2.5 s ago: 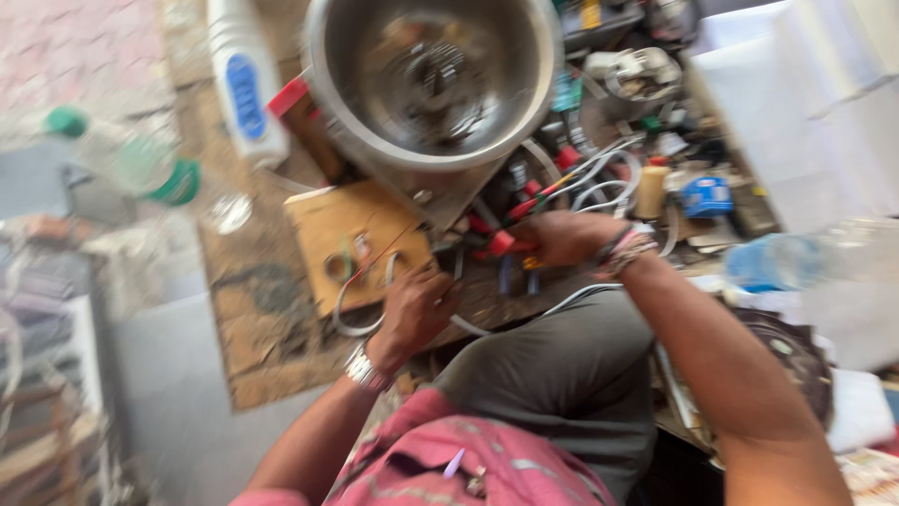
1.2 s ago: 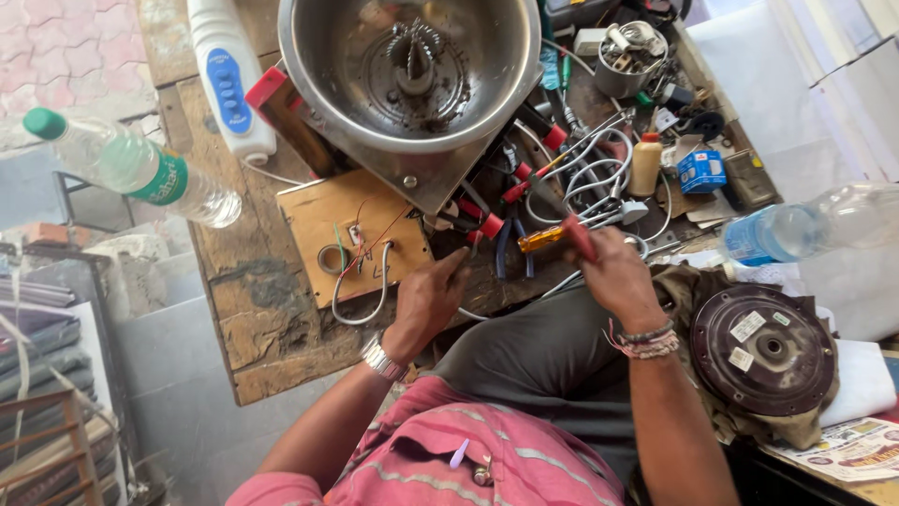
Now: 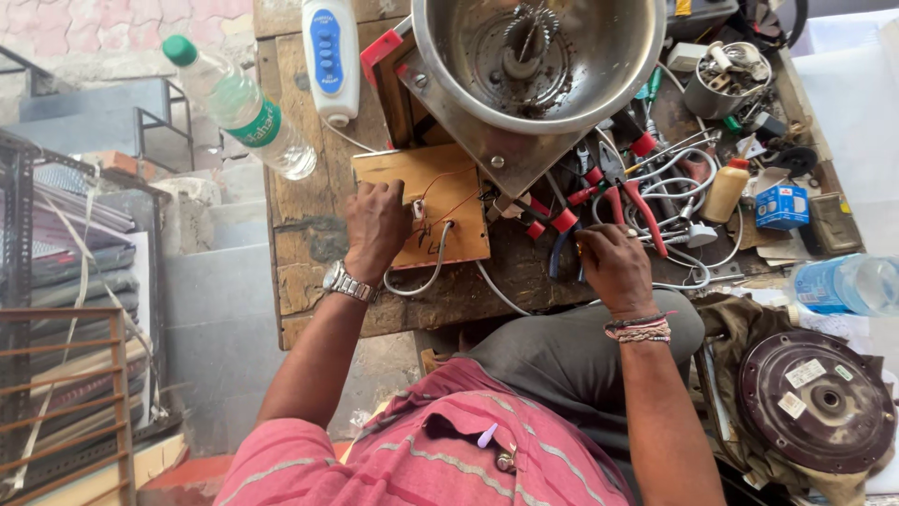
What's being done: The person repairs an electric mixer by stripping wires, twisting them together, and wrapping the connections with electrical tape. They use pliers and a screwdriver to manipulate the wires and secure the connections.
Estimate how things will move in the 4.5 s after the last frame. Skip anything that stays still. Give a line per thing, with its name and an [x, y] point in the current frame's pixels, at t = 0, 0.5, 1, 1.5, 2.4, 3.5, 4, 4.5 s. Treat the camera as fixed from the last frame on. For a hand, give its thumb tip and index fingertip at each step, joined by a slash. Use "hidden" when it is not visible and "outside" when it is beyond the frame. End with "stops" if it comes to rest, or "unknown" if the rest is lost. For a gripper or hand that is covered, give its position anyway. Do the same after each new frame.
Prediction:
grey power cord with green wire: [413, 292] [413, 292] [455, 254] [472, 258] [435, 250] [431, 256] [436, 253] [436, 263]
left hand: [406, 206]/[399, 191] [411, 207]/[403, 183] [452, 271]/[458, 264] [476, 259]/[477, 236] [371, 200]/[345, 175] [371, 227]/[353, 195] [374, 183]/[339, 164] [370, 165]/[358, 171]
right hand: [582, 244]/[578, 234] [578, 247]/[575, 237] [549, 253]/[545, 242] [495, 263]/[493, 255] [491, 245]/[494, 239] [487, 252]/[488, 245] stops

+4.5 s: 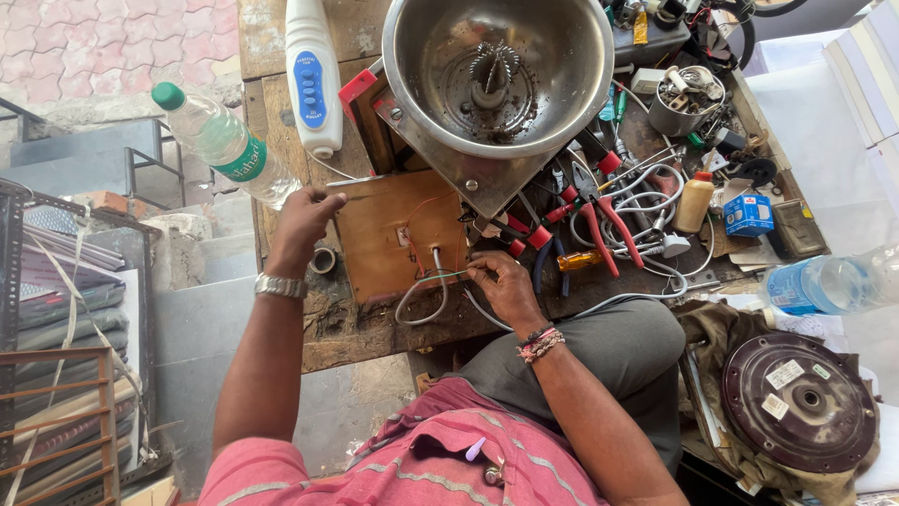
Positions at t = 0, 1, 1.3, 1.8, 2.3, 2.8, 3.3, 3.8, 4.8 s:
square wooden panel with switch: [400, 235] [366, 218] [381, 234] [396, 261] stops
grey power cord with green wire: [419, 284] [428, 252] [448, 259] [420, 289] [421, 289] [425, 286] [446, 315] stops
left hand: [350, 194]/[339, 200] [307, 156]/[270, 137] [332, 194]/[300, 163] [440, 207]/[453, 197] [447, 190]/[460, 185] [422, 205]/[421, 192] [455, 282]/[457, 263] [444, 272]/[444, 270] [441, 256]/[442, 256]
right hand: [470, 271]/[470, 265] [478, 249]/[474, 241] [494, 238]/[490, 233] [479, 261]/[473, 259] [480, 259]/[473, 257] [482, 256]/[475, 255] [473, 266]/[469, 263] [479, 261]/[476, 255] [490, 257]/[486, 260]

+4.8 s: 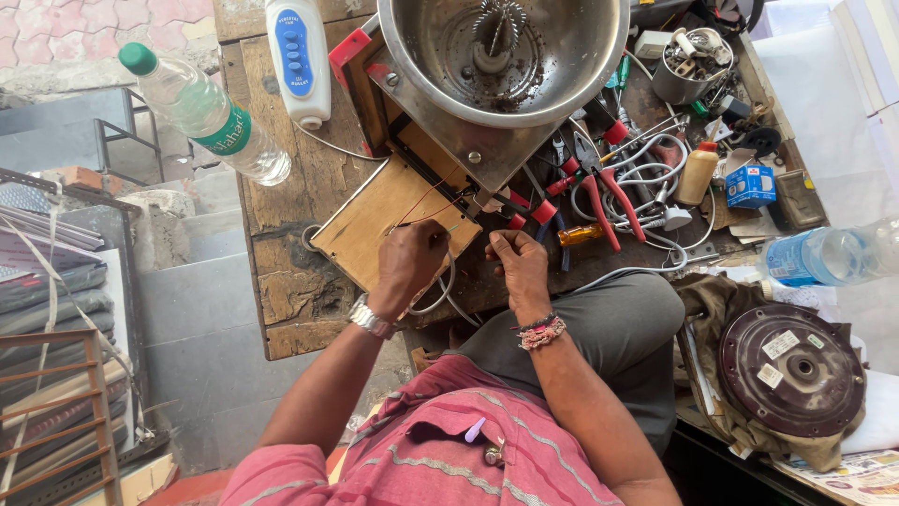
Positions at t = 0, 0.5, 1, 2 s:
square wooden panel with switch: [395, 233] [379, 233] stops
left hand: [444, 233]/[444, 233] [432, 225]/[432, 224] [437, 232]/[437, 228] [431, 223]/[429, 221]
right hand: [494, 234]/[490, 237] [460, 260]/[473, 232] [458, 267]/[464, 243] [459, 266]/[471, 238]

